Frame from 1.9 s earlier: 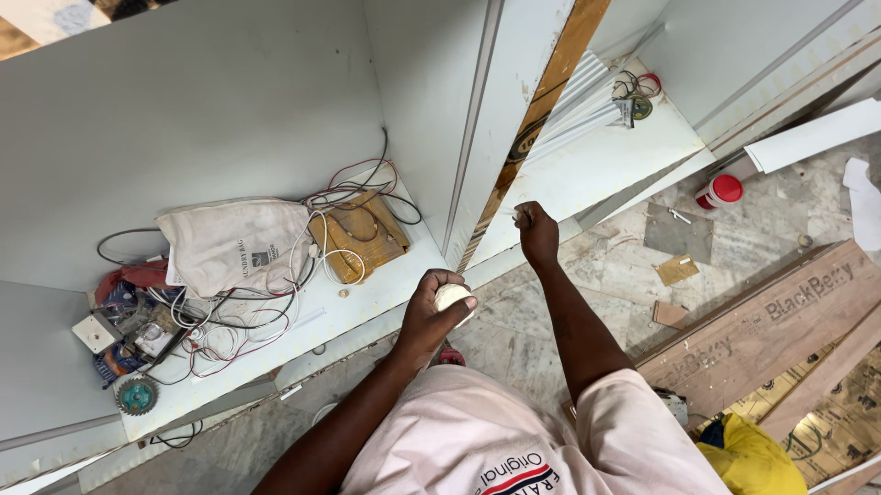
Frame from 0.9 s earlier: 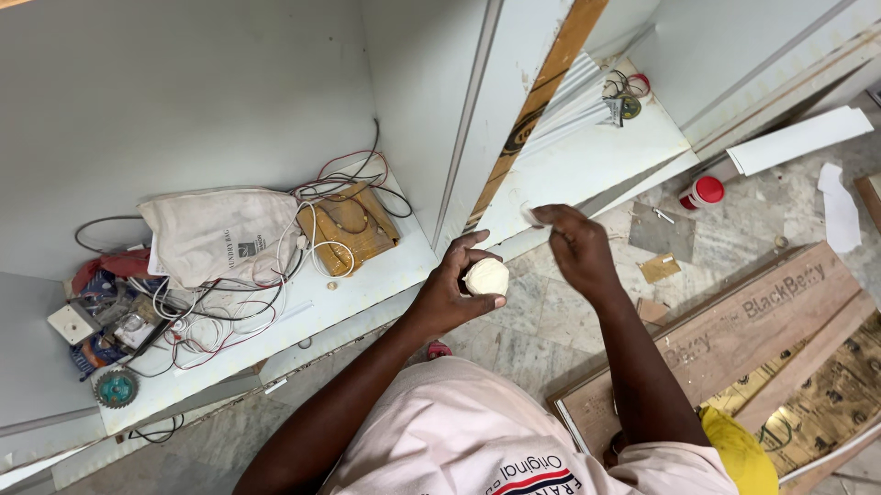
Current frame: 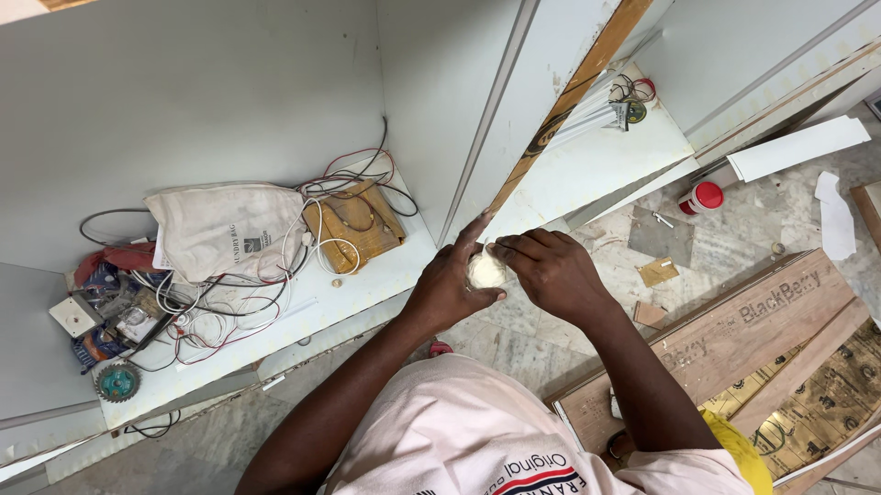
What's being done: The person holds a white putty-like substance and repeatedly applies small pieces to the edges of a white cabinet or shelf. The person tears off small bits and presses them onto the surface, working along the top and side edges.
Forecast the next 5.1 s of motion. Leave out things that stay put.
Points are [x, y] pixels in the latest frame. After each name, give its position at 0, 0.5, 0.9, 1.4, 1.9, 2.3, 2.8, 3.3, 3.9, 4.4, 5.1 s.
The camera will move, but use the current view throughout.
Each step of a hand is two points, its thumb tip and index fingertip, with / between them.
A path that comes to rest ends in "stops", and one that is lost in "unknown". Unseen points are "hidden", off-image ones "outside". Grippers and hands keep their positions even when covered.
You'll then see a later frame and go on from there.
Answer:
cream ball of masking tape: [485, 269] [482, 261] [470, 240] [463, 228] [467, 217] [481, 236] [455, 244] [436, 266] [445, 265] [450, 268] [463, 274]
left hand: [503, 300]/[483, 210] [500, 286]/[481, 233] [488, 257]/[469, 217] [473, 238]/[459, 206] [452, 216]/[456, 212] [442, 211]/[476, 227] [430, 210]/[464, 211] [432, 234]/[446, 252] [453, 251]/[457, 235] [459, 255]/[463, 246] [471, 261]/[473, 255]
right hand: [519, 263]/[498, 249] [522, 265]/[503, 245] [504, 259]/[515, 248] [479, 256]/[492, 250] [464, 266]/[480, 259] [473, 262]/[497, 212] [464, 257]/[470, 218] [499, 235]/[495, 241] [484, 183]/[477, 183] [466, 191]/[461, 189] [462, 188]/[457, 187]

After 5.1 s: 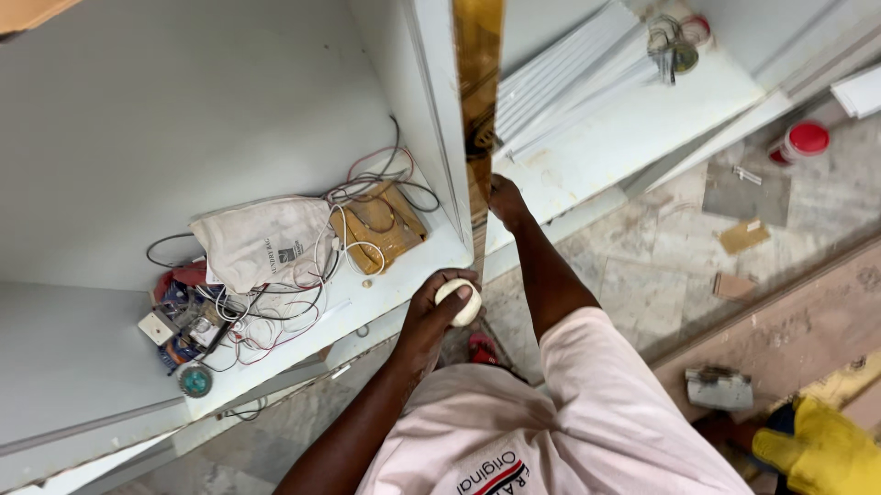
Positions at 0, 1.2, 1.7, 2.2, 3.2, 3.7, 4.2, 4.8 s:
cream ball of masking tape: [458, 301] [476, 296] [475, 296] [469, 275] [439, 257] [436, 247] [424, 251] [429, 260]
masking tape strip: hidden [471, 196] [487, 200] [482, 220] [484, 218] [445, 255] [437, 257] [444, 261]
left hand: [465, 289]/[472, 278] [484, 284]/[486, 275] [482, 282]/[486, 276] [468, 265]/[468, 249] [396, 251]/[430, 224] [382, 270]/[429, 215] [402, 250]/[414, 217] [397, 248]/[419, 229]
right hand: [483, 186]/[479, 185] [479, 198]/[472, 193] [482, 209]/[481, 192] [479, 228]/[477, 225] [509, 228]/[503, 233] [484, 260]/[476, 269] [479, 257]/[476, 268] [463, 267]/[459, 264]

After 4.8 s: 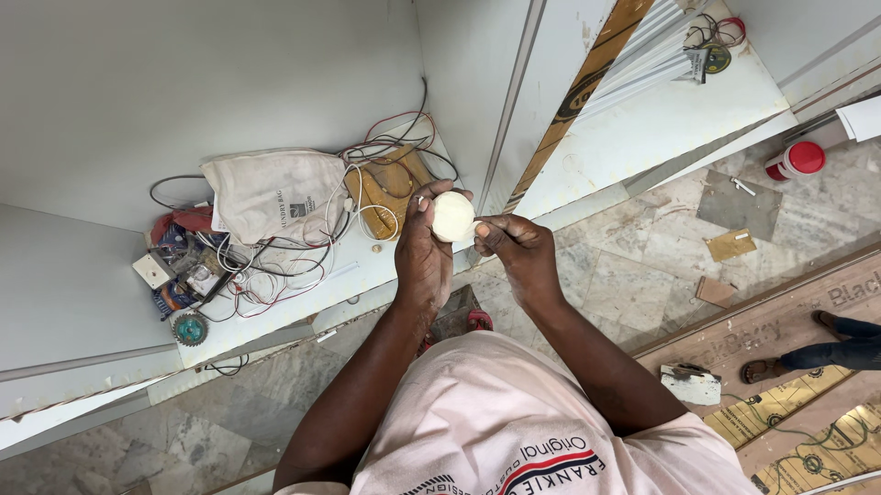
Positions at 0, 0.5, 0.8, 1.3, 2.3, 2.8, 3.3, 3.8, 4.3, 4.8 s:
cream ball of masking tape: [452, 216] [448, 230] [459, 238] [448, 210] [401, 94] outside outside outside outside [428, 189]
masking tape strip: [465, 220] [468, 244] hidden hidden hidden hidden hidden hidden hidden hidden
masking tape strip: hidden hidden hidden hidden outside outside outside outside outside [480, 128]
left hand: [422, 201]/[444, 185] [421, 197]/[449, 196] [421, 194]/[436, 177] [447, 216]/[464, 196] [457, 131]/outside outside outside outside [441, 12]/outside [442, 142]/[459, 167]
right hand: [483, 229]/[478, 227] [468, 247]/[492, 203] [462, 272]/[470, 217] [449, 234]/[441, 211] outside outside outside outside [500, 15]/[511, 16] [494, 167]/[491, 156]

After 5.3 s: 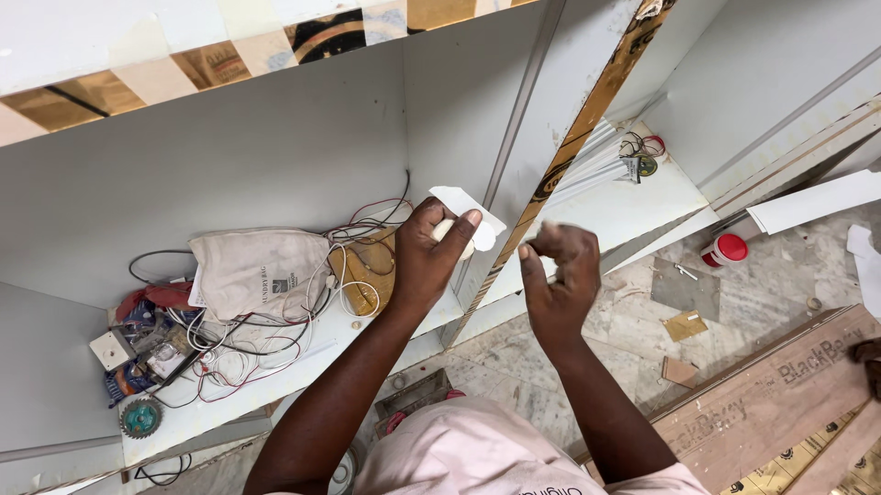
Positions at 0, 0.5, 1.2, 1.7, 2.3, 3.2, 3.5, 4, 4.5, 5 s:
cream ball of masking tape: [453, 238] [477, 259] [477, 263] [474, 267] [526, 307] [539, 316] [539, 323] [557, 333] [551, 321] [516, 310]
masking tape strip: [465, 208] [475, 222] [474, 226] [471, 231] [540, 277] [552, 286] [551, 290] [568, 301] [555, 296] [519, 276]
small white scrap: [483, 237] [503, 245] [537, 244] [500, 292] hidden hidden hidden hidden hidden hidden
left hand: [476, 214]/[473, 223] [491, 235]/[495, 235] [483, 231]/[489, 243] [479, 237]/[481, 242] [548, 287]/[550, 289] [553, 291]/[556, 296] [551, 297]/[555, 301] [571, 309]/[573, 313] [565, 304]/[566, 307] [525, 280]/[529, 285]
right hand: [525, 246]/[543, 226] [501, 258]/[509, 234] [539, 247]/[555, 226] [503, 292]/[501, 279] [778, 419]/[791, 414] [564, 309]/[578, 301] [577, 320]/[587, 304] [587, 330]/[601, 320] [595, 315]/[590, 314] [547, 336]/[549, 326]

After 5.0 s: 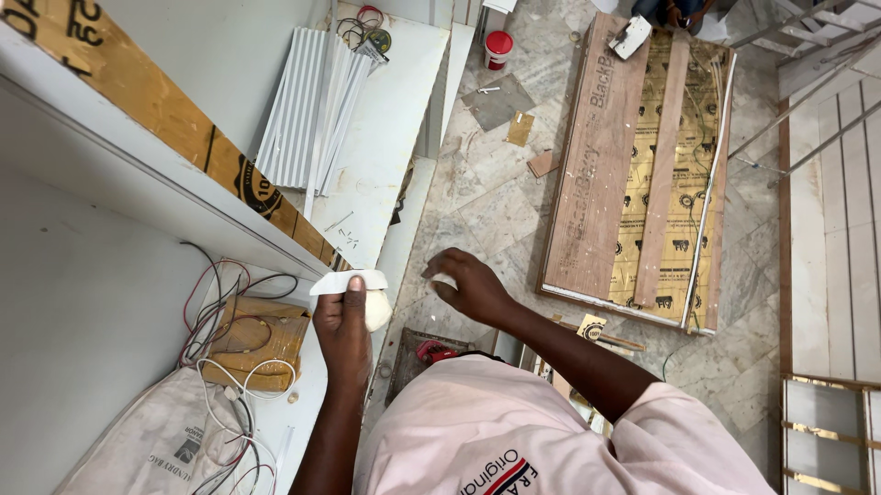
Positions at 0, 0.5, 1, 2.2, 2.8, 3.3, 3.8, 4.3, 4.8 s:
cream ball of masking tape: [373, 309] [396, 318] [394, 322] [370, 325] [355, 294] [359, 302] [309, 329] [293, 372] [259, 359]
masking tape strip: [348, 282] [379, 286] [408, 267] [386, 313] hidden hidden hidden hidden hidden
left hand: [355, 282]/[366, 279] [384, 285]/[389, 273] [382, 322]/[381, 266] [356, 332]/[354, 296] [325, 302]/[331, 277] [323, 309]/[332, 275] [331, 313]/[286, 269] [289, 343]/[303, 338] [258, 350]/[258, 323]
right hand: [431, 290]/[426, 280] [413, 290]/[410, 281] [427, 270]/[434, 260] [393, 329]/[372, 304] [358, 309]/[341, 270] [369, 289]/[347, 274] [335, 312]/[328, 292] [54, 54]/[52, 65] outside

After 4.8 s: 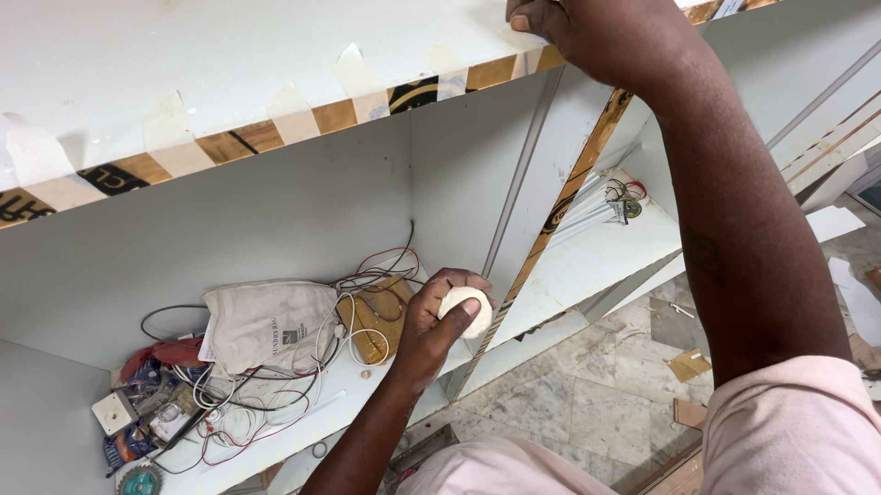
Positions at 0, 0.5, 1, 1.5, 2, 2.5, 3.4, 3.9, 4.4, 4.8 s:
cream ball of masking tape: [465, 311] [470, 312] [468, 300] [440, 288] [429, 308] [408, 285] [444, 284] [445, 285] [450, 295] [460, 317]
masking tape strip: [526, 51] [526, 38] [526, 68] [520, 82] [530, 82] [477, 273] [464, 298] [447, 297] [461, 312] hidden
left hand: [474, 305]/[482, 288] [478, 304]/[484, 286] [487, 311]/[475, 268] [443, 301]/[436, 258] [399, 299]/[428, 276] [369, 297]/[403, 253] [447, 292]/[433, 262] [435, 290]/[429, 261] [435, 279]/[441, 272] [444, 278]/[454, 283]
right hand: [514, 10]/[520, 10] [564, 8]/[563, 26] [522, 63]/[532, 74] [504, 100]/[511, 103] [522, 116]/[524, 118] [504, 278]/[495, 275] [489, 299]/[477, 294] [484, 298]/[470, 292] [490, 322]/[494, 287] [458, 354]/[488, 286]

